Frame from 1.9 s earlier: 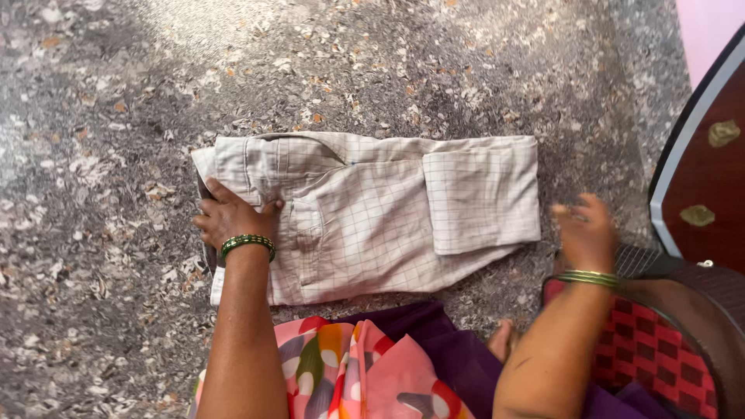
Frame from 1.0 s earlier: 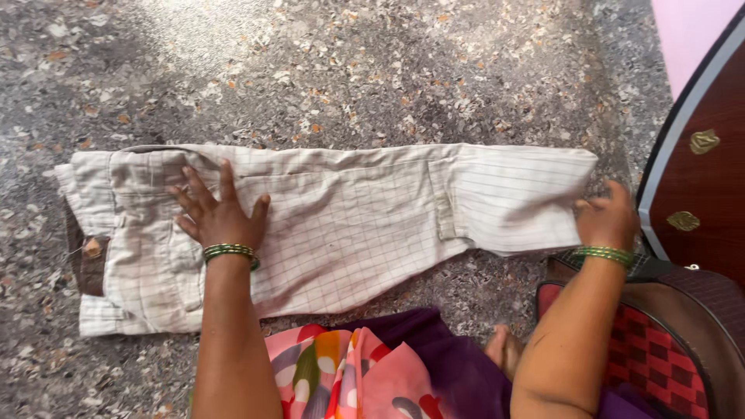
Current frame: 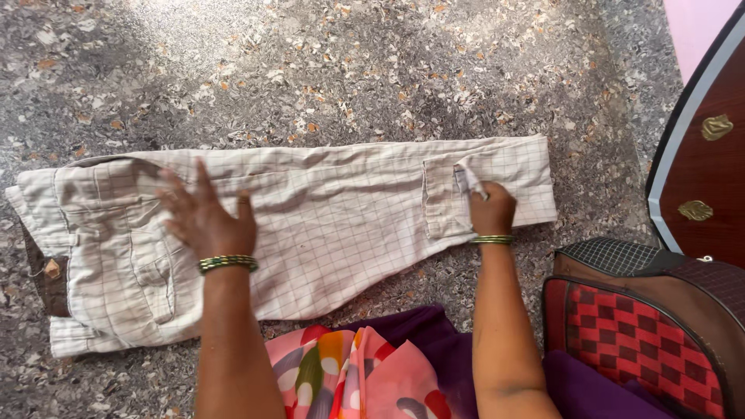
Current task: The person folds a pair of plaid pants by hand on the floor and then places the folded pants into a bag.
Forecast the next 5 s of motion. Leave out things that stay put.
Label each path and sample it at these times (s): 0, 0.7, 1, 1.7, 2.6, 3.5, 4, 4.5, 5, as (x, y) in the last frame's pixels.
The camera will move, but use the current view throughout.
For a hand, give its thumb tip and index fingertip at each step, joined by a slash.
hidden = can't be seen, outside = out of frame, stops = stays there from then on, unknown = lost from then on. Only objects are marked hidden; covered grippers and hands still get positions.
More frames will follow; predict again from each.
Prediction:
white plaid pants: (291, 230) (311, 229) (308, 224) (314, 224) (316, 219) (306, 224) (289, 228) (297, 226) (297, 226)
left hand: (246, 194)/(198, 158) (301, 212)/(273, 176) (297, 211)/(271, 175) (302, 206)/(278, 174) (300, 201)/(276, 169) (299, 195)/(273, 163) (299, 198)/(274, 169) (302, 200)/(279, 171) (297, 197)/(274, 167)
right hand: (476, 190)/(477, 185) (444, 196)/(464, 171) (531, 188)/(534, 177) (435, 191)/(445, 180) (542, 180)/(566, 173) (499, 209)/(510, 203) (369, 222)/(384, 204) (391, 197)/(401, 180) (372, 186)/(384, 155)

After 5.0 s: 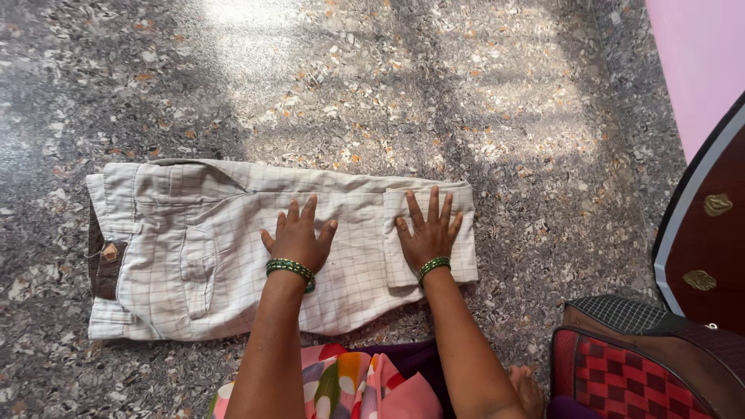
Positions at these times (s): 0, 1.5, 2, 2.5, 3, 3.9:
white plaid pants: (332, 250) (353, 248) (304, 249) (300, 250) (293, 253) (301, 248)
left hand: (334, 224)/(312, 198) (349, 218)/(338, 194) (367, 221)/(367, 221) (357, 244)/(333, 224) (350, 242)/(323, 221) (388, 254)/(362, 219)
right hand: (398, 219)/(409, 192) (496, 248)/(523, 233) (368, 266)/(385, 235) (385, 238)/(397, 210) (358, 235)/(370, 206) (406, 246)/(413, 235)

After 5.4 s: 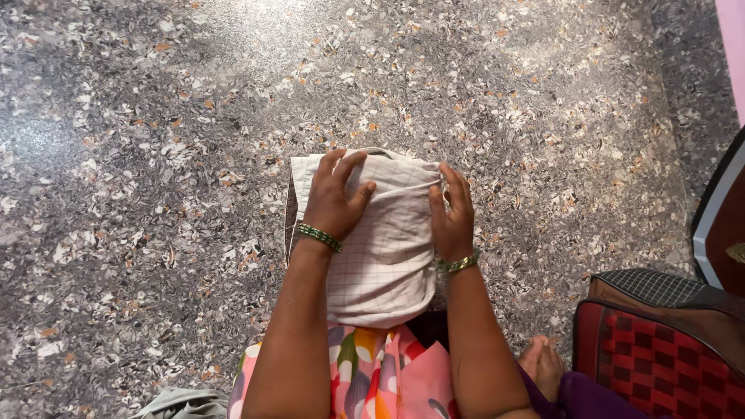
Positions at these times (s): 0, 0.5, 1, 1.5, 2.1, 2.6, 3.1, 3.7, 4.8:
white plaid pants: (375, 239) (374, 238) (349, 207) (351, 204) (353, 207) (353, 207) (353, 190) (393, 195) (401, 212)
left hand: (372, 183)/(360, 152) (355, 166)/(351, 162) (274, 152)/(281, 162) (263, 157)/(268, 167) (284, 159)/(272, 165) (276, 156)/(268, 162) (237, 159)/(241, 163) (299, 180)/(239, 171) (277, 203)/(217, 171)
right hand: (432, 187)/(441, 164) (403, 158)/(408, 177) (425, 183)/(431, 179) (448, 224)/(449, 234) (410, 251)/(407, 259) (427, 258)/(428, 259) (306, 275)/(329, 220) (565, 181)/(595, 159) (647, 210)/(661, 205)

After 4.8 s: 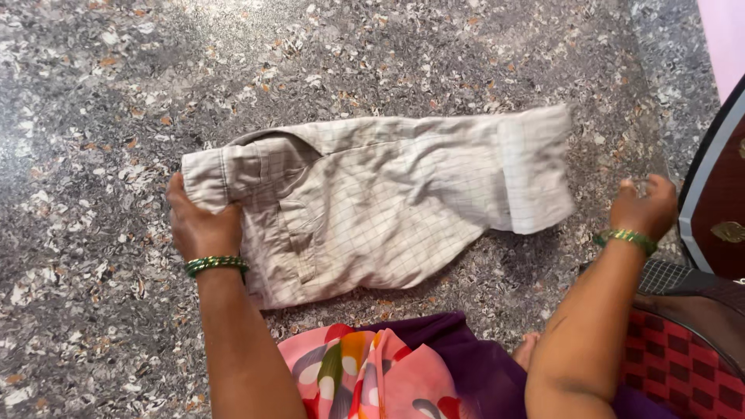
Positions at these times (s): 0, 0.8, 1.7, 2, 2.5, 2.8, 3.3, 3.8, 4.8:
white plaid pants: (372, 204) (367, 209) (353, 210) (352, 206) (389, 179) (427, 184) (428, 191) (443, 191) (333, 201)
left hand: (243, 204)/(176, 177) (191, 222)/(113, 202) (199, 217)/(114, 209) (197, 223)/(103, 207) (290, 220)/(215, 166) (399, 241)/(387, 173) (358, 205)/(319, 164) (355, 216)/(289, 193) (303, 212)/(236, 185)
right hand: (623, 181)/(637, 174) (639, 161)/(659, 147) (548, 156)/(554, 145) (506, 167)/(514, 155) (369, 230)/(374, 196) (397, 208)/(395, 186) (419, 173)/(420, 167) (381, 201)/(395, 170) (292, 245)/(287, 232)

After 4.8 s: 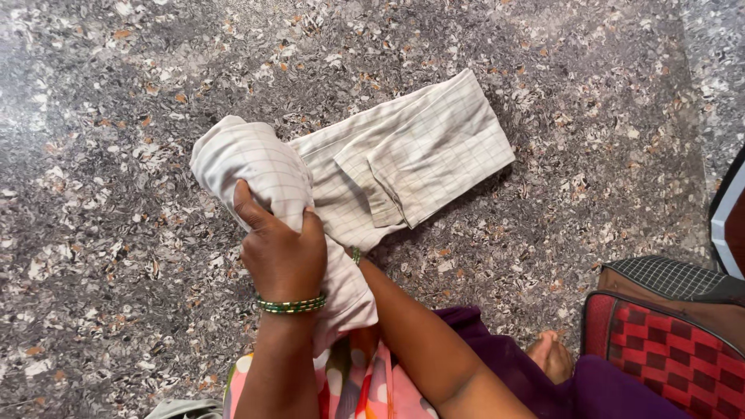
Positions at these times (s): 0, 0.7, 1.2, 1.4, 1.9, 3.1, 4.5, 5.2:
white plaid pants: (338, 198) (340, 198) (358, 189) (364, 186) (364, 185) (373, 191) (376, 216) (376, 218)
left hand: (305, 211)/(234, 182) (284, 211)/(213, 184) (270, 213)/(197, 183) (271, 213)/(201, 184) (261, 211)/(192, 179) (206, 238)/(134, 212) (203, 251)/(136, 223) (211, 244)/(141, 214)
right hand: (293, 240)/(289, 226) (453, 166)/(454, 164) (625, 134)/(633, 129) (477, 189)/(476, 172) (493, 146)/(501, 123) (591, 156)/(597, 163) (609, 148)/(634, 118) (631, 127)/(643, 125)

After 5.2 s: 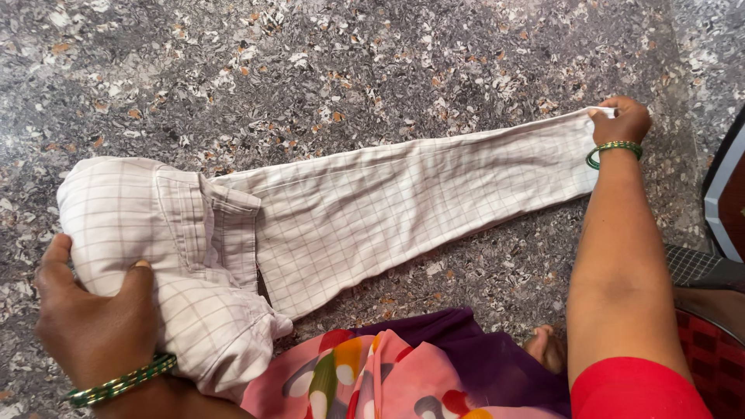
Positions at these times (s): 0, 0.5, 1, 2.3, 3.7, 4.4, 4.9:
white plaid pants: (332, 223) (329, 230) (321, 236) (327, 225) (332, 211) (296, 248) (347, 211)
left hand: (142, 270)/(54, 245) (146, 273)/(60, 246) (143, 279)/(60, 251) (172, 237)/(144, 221) (292, 249)/(254, 197) (27, 338)/outside (281, 245)/(265, 210)
right hand: (587, 108)/(598, 105) (505, 161)/(523, 138) (516, 147)/(531, 125) (263, 256)/(269, 229) (427, 189)/(438, 159) (448, 174)/(461, 148) (443, 174)/(455, 148)

